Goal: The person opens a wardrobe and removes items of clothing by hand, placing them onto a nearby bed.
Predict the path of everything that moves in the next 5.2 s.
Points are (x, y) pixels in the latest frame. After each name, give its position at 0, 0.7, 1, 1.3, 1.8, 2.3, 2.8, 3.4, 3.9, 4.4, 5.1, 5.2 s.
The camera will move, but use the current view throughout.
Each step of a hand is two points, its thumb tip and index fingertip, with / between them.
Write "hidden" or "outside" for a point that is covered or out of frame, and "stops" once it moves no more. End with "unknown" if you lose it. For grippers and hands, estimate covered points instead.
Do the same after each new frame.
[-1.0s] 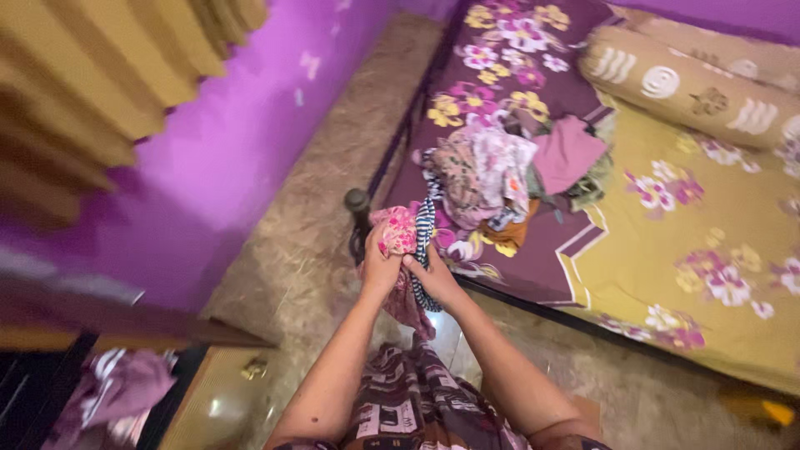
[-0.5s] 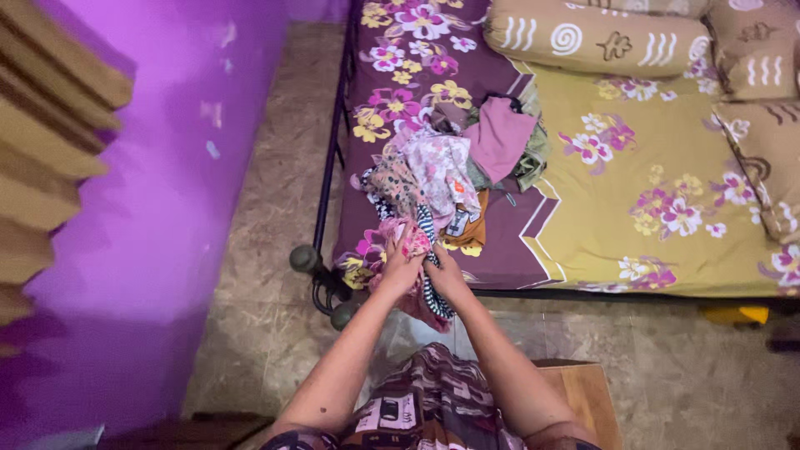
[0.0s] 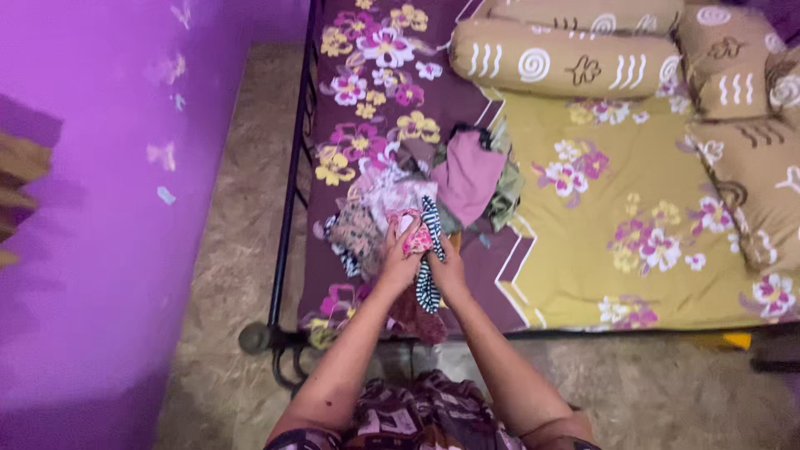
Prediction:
pink floral and striped clothes bundle: (416, 247) (418, 201) stops
left hand: (425, 249)/(417, 218) (401, 243)/(396, 220) (369, 256)/(357, 234) (286, 323)/(265, 300) outside outside outside outside outside outside outside outside
right hand: (429, 250)/(435, 229) (401, 242)/(393, 238) (368, 257)/(358, 251) (287, 325)/(269, 318) outside outside outside outside outside outside outside outside

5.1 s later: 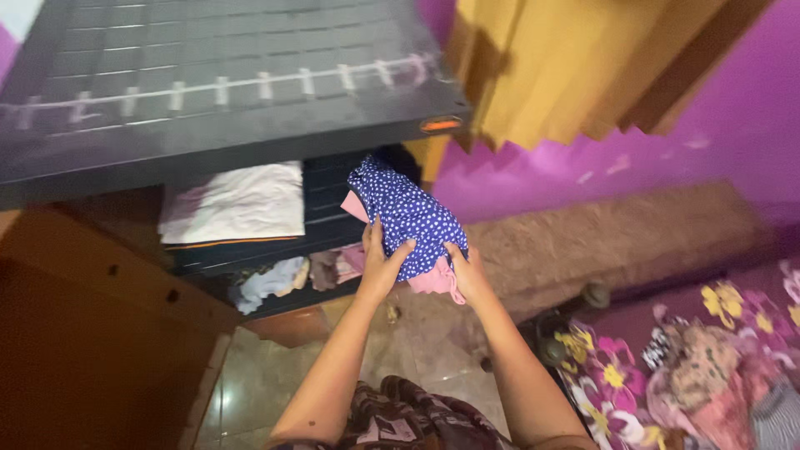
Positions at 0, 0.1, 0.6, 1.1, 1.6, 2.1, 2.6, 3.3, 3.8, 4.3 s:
blue polka-dot and pink clothes bundle: (408, 226) (427, 237) (534, 305) (600, 375) (676, 404) outside (749, 379) stops
left hand: (411, 244)/(376, 217) (436, 256)/(398, 224) (545, 308)/(530, 286) (616, 392)/(615, 349) (704, 394)/(715, 371) outside outside outside outside outside
right hand: (446, 244)/(445, 258) (473, 253)/(468, 257) (580, 319)/(570, 323) (660, 403)/(642, 398) outside/(749, 446) outside outside outside outside outside

